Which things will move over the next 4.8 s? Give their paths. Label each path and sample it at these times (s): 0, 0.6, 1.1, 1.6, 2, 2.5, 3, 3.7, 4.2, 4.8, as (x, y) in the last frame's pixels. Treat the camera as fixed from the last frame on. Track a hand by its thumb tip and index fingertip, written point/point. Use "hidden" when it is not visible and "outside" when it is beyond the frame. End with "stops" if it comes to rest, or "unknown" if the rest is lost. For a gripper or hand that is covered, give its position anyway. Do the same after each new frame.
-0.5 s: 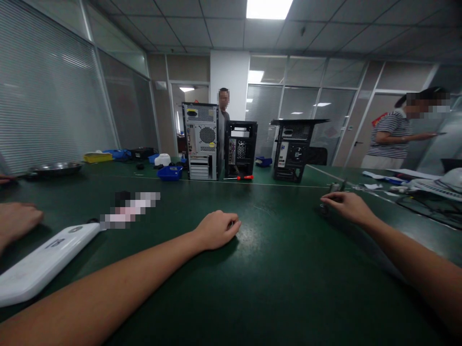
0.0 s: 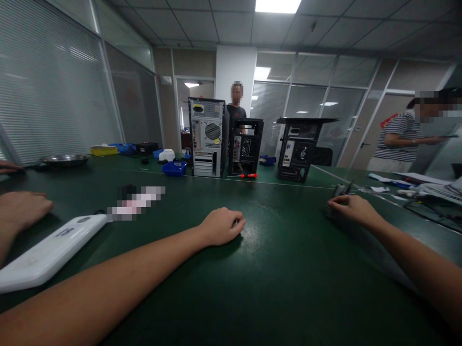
small cylindrical metal part: (331, 212) (331, 212) (324, 212) (252, 238) (254, 225) (251, 230) (290, 220) (328, 210) stops
left hand: (246, 223)/(238, 230) (247, 222)/(238, 229) (245, 222)/(237, 229) (252, 230)/(247, 235) (249, 228)/(243, 233) (251, 233)/(243, 238) (248, 223)/(248, 223) (244, 220)/(241, 221) stops
right hand: (331, 204)/(331, 206) (329, 205)/(330, 206) (319, 213)/(317, 211) (252, 234)/(247, 230) (251, 236)/(246, 217) (252, 237)/(250, 231) (278, 206)/(278, 209) (328, 196)/(323, 200) (330, 201)/(330, 202) (330, 201)/(331, 201)

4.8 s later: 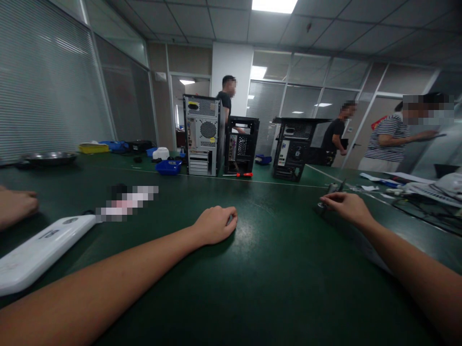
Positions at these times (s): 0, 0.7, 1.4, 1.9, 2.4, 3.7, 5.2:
small cylindrical metal part: (320, 209) (320, 209) (320, 209) (320, 209) (320, 209) (321, 207) (261, 218)
left hand: (238, 220)/(235, 221) (238, 220)/(236, 222) (238, 220)/(236, 222) (238, 221)/(236, 222) (238, 221)/(236, 222) (237, 221)/(236, 222) (245, 229)/(237, 232)
right hand: (323, 199)/(324, 200) (320, 202)/(320, 202) (321, 201)/(323, 201) (323, 200)/(323, 199) (326, 202)/(322, 201) (319, 209)/(318, 200) (255, 231)/(250, 213)

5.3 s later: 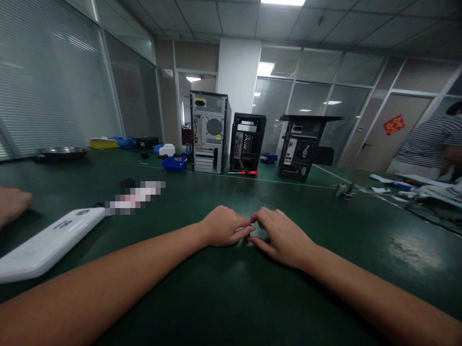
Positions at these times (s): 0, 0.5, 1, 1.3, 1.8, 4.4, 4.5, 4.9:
small cylindrical metal part: (256, 227) hidden hidden hidden (342, 218) (346, 217) (345, 217) (338, 215)
left hand: (252, 231)/(242, 233) (251, 225)/(239, 232) (243, 219)/(232, 228) stops
right hand: (254, 239)/(252, 225) (274, 211)/(273, 210) (339, 203)/(337, 207) (333, 203)/(329, 205) (343, 205)/(347, 205) (347, 211)/(342, 214) unknown

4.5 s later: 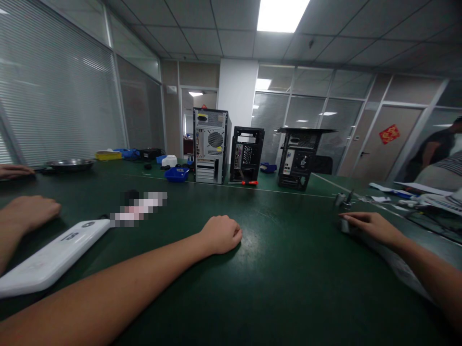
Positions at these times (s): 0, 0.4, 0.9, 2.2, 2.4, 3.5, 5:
small cylindrical metal part: (344, 226) (338, 225) (340, 229) (257, 243) (256, 239) hidden (325, 220)
left hand: (242, 231)/(233, 240) (242, 231)/(233, 240) (243, 231)/(233, 240) (256, 238)/(256, 242) (256, 238)/(252, 244) (258, 243)/(249, 250) (249, 237)/(243, 240)

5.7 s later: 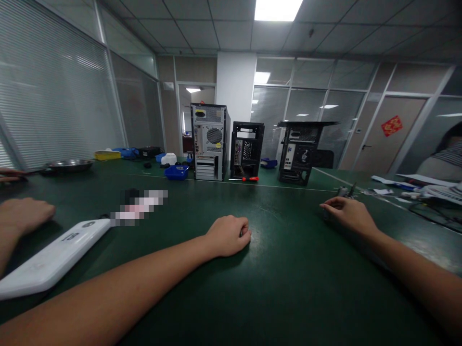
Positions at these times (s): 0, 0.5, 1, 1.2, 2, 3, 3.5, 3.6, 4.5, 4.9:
small cylindrical metal part: (326, 213) (326, 213) (326, 213) (326, 213) (259, 231) (277, 220) (297, 217) (299, 217) (328, 213) (328, 213)
left hand: (250, 233)/(243, 237) (251, 233)/(244, 237) (251, 234)/(244, 237) (250, 234)/(244, 237) (258, 237)/(254, 237) (254, 234)/(256, 231) (259, 236)/(252, 244) (259, 237)/(252, 244) (251, 232)/(240, 239) (251, 234)/(239, 241)
right hand: (323, 206)/(326, 207) (325, 204)/(327, 205) (325, 206)/(328, 210) (325, 207)/(324, 208) (263, 238)/(252, 219) (272, 227)/(267, 215) (268, 226)/(268, 225) (276, 218)/(275, 218) (331, 196)/(328, 202) (333, 202)/(331, 201)

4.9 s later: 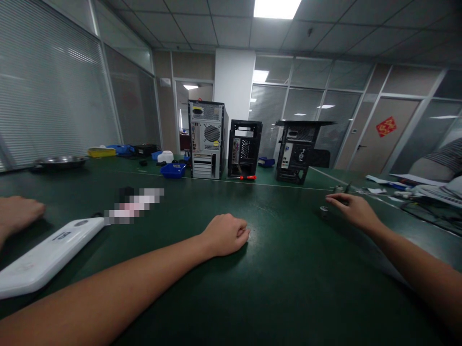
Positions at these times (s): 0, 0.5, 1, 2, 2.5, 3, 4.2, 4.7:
small cylindrical metal part: (323, 211) (323, 211) (323, 211) (323, 211) (323, 211) (323, 211) (314, 208) (257, 235)
left hand: (248, 233)/(236, 239) (248, 233)/(237, 240) (248, 233)/(237, 241) (249, 233)/(237, 241) (250, 234)/(238, 242) (250, 234)/(238, 242) (251, 234)/(239, 242) (254, 234)/(249, 234)
right hand: (329, 201)/(327, 200) (326, 205)/(325, 205) (324, 206)/(326, 206) (324, 206)/(324, 205) (325, 207)/(325, 207) (324, 207)/(329, 207) (312, 213)/(308, 205) (261, 241)/(246, 228)

